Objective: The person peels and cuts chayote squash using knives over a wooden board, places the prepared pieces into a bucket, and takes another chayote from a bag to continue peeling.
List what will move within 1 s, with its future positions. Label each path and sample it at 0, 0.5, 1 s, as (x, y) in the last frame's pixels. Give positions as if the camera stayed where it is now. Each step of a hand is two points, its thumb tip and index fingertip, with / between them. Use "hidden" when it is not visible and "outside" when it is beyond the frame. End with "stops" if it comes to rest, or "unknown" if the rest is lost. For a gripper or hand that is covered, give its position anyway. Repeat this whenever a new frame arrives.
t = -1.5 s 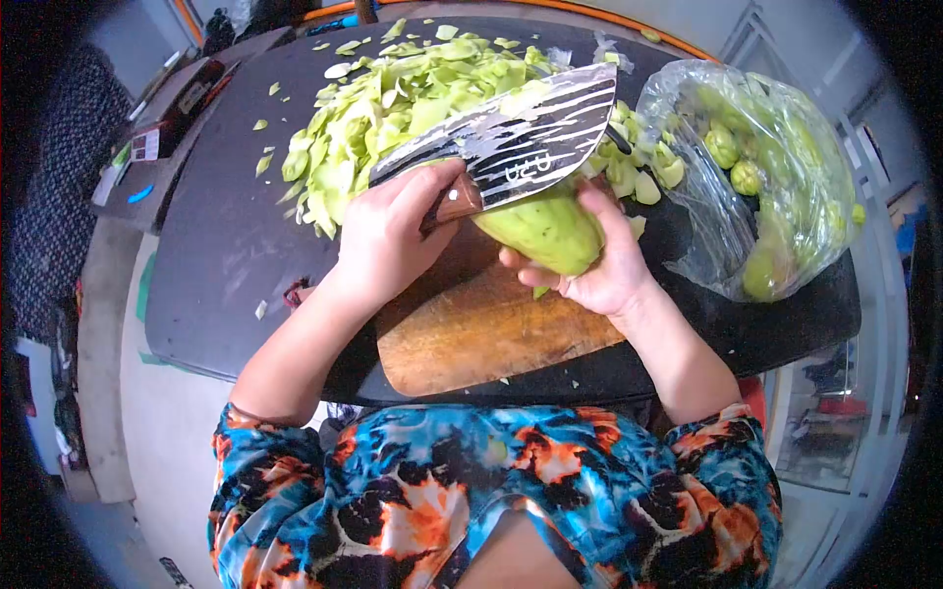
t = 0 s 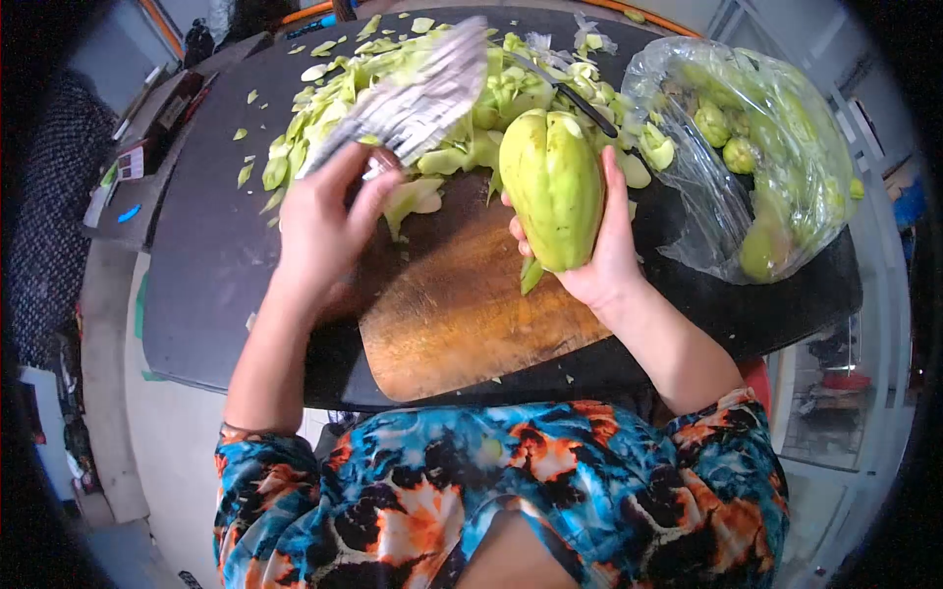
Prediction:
striped cleaver with wooden handle: (405, 106) (542, 238) (502, 150)
large green chayote: (553, 188) (542, 158) (524, 237)
left hand: (399, 175)/(382, 167) (493, 320)/(473, 268) (471, 236)/(438, 216)
right hand: (611, 147)/(528, 157) (612, 152)/(529, 146) (561, 174)/(518, 157)

